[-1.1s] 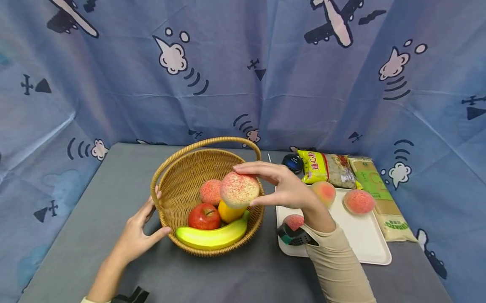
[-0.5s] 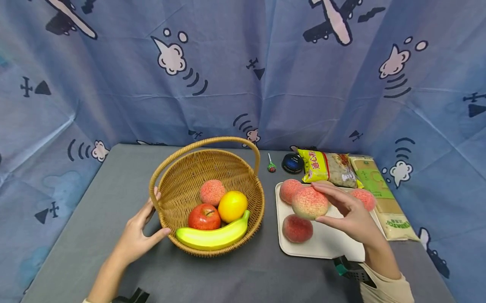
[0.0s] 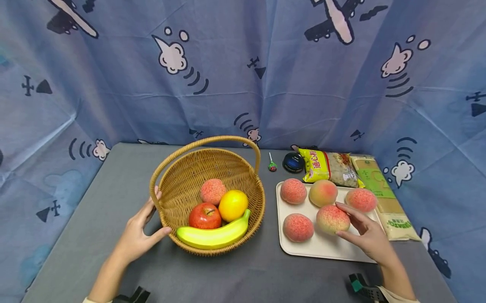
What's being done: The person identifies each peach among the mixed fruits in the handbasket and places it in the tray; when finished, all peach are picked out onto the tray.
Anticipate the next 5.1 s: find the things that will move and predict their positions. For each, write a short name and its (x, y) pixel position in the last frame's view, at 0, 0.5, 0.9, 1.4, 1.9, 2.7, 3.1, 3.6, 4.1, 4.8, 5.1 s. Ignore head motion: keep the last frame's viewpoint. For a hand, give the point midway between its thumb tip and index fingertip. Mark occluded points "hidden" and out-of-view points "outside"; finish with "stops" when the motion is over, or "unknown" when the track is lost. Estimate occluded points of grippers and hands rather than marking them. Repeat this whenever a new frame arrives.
pink and yellow speckled peach: (333, 220) (332, 224) (333, 229) stops
pink speckled peach: (213, 191) (213, 191) (213, 191) (213, 191) (213, 191) (213, 191) (213, 191) (213, 191) (212, 192) (211, 190) (204, 182)
right hand: (343, 218) (342, 221) (342, 223) (344, 224) (340, 213) (252, 186) (217, 171) (209, 182) (215, 189) (216, 190) (209, 180)

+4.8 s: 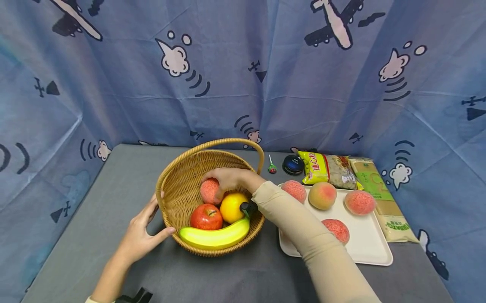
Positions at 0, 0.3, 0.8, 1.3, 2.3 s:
pink speckled peach: (212, 191) (205, 183) (207, 177) (227, 183) (363, 208)
right hand: (217, 191) (210, 181) (213, 175) (237, 179) (372, 207)

